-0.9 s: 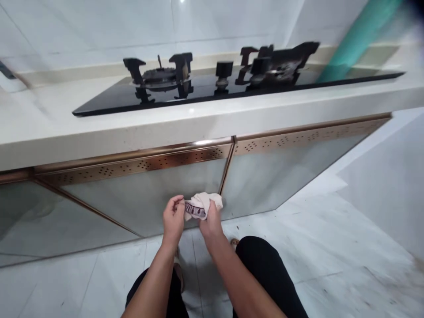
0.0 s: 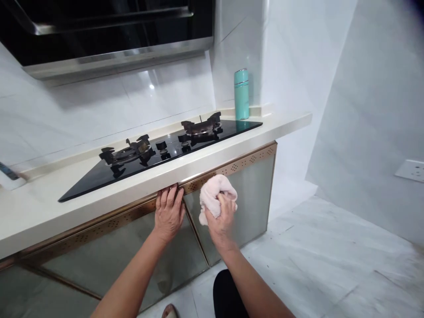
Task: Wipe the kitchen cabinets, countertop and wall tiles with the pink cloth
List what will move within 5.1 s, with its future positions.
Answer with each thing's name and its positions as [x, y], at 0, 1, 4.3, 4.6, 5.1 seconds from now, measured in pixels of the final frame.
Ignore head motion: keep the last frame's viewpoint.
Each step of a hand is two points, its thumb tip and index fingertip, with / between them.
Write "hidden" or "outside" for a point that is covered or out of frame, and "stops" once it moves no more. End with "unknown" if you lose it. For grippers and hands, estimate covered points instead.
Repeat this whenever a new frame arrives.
pink cloth: [216, 194] [240, 170] [265, 202] [215, 215] [233, 218]
left hand: [183, 205]/[184, 190] [186, 200]/[188, 187] [199, 198]/[203, 186] stops
right hand: [207, 208]/[215, 195] [224, 184]/[233, 171] [266, 195]/[267, 194] [209, 228]/[209, 219] [232, 220]/[232, 211]

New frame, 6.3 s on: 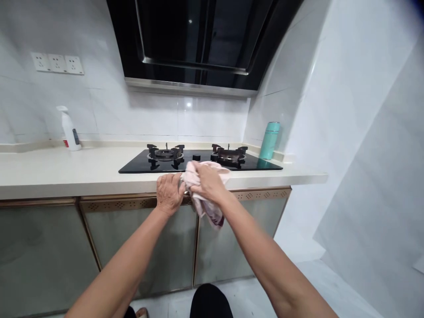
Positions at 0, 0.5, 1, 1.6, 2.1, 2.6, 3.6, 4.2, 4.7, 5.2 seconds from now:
pink cloth: [207, 190] [219, 191] [212, 189] [202, 187] [202, 194] [174, 192] [191, 192] [120, 196] [193, 197] [158, 194]
left hand: [180, 183]/[180, 175] [183, 184]/[181, 178] [185, 182]/[182, 177] [191, 185]/[180, 171] [203, 193]/[206, 166] [171, 191]/[167, 180] [192, 196]/[192, 183] [113, 196]/[119, 182] [196, 186]/[197, 177] [162, 192]/[165, 181]
right hand: [192, 184]/[194, 169] [216, 183]/[217, 175] unknown

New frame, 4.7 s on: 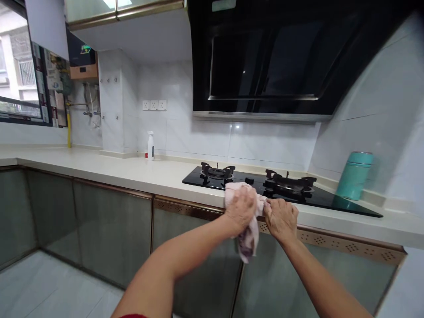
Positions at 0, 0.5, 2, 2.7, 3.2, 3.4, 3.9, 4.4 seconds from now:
pink cloth: [246, 216] [213, 204] [236, 213] [176, 196] [204, 222] [217, 230] [255, 250] [300, 238]
left hand: [250, 206]/[251, 198] [217, 204]/[220, 195] [245, 204]/[244, 197] [180, 192]/[185, 187] [202, 200]/[202, 200] [224, 215]/[221, 218] [263, 227]/[261, 215] [208, 183]/[206, 183]
right hand: [265, 204]/[267, 203] [267, 207]/[268, 203] [266, 206]/[269, 203] [266, 207]/[268, 203] [261, 219]/[255, 216] [240, 245]/[232, 235] [274, 231]/[270, 226] [320, 223]/[307, 222]

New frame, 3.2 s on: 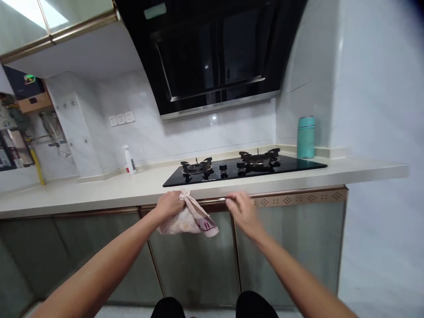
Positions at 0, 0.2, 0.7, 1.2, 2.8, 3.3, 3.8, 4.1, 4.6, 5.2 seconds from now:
pink cloth: [187, 218] [197, 221] [232, 228] [270, 205] [290, 202] [236, 205] [217, 213] [181, 225] [240, 216] [224, 218]
left hand: [180, 199]/[182, 199] [202, 206]/[202, 210] [233, 206]/[233, 196] [186, 182]/[185, 182] stops
right hand: [229, 200]/[226, 199] [212, 228]/[209, 222] [242, 207]/[243, 203] [281, 188]/[273, 190] [303, 185]/[299, 185] [248, 191]/[244, 191] [225, 197]/[222, 197] [184, 202]/[187, 202] [243, 194]/[241, 197] [229, 198]/[227, 199]

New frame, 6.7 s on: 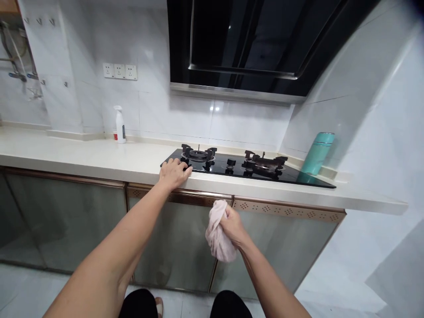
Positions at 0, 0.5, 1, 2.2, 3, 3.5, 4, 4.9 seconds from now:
pink cloth: [220, 231] [217, 237] [212, 264] [191, 301] [199, 281] [190, 252] [197, 260] [219, 245]
left hand: [190, 166]/[185, 167] [219, 247]/[214, 230] [204, 249]/[199, 261] [197, 295]/[191, 295] [164, 264]/[163, 248] [148, 229]/[149, 230] [161, 226]/[155, 227] [174, 231]/[165, 234]
right hand: [213, 210]/[214, 208] [227, 214]/[223, 212] [226, 256]/[238, 272] [204, 274]/[206, 289] [224, 251]/[218, 235] [231, 227]/[230, 231] [235, 226]/[232, 222] [259, 214]/[256, 209]

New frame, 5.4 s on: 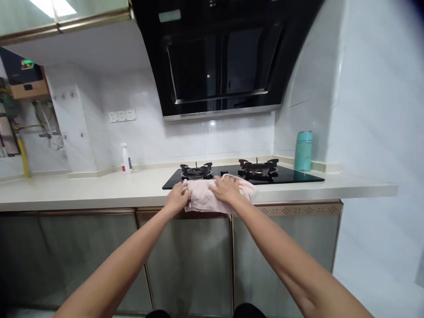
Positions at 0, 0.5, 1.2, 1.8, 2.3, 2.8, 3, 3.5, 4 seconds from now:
pink cloth: [215, 194] [215, 194] [215, 194] [218, 194] [296, 179] [246, 185] [217, 189] [332, 181] [357, 182]
left hand: [190, 189]/[186, 182] [308, 232]/[298, 211] [178, 190]/[178, 193] [175, 191]/[178, 192] stops

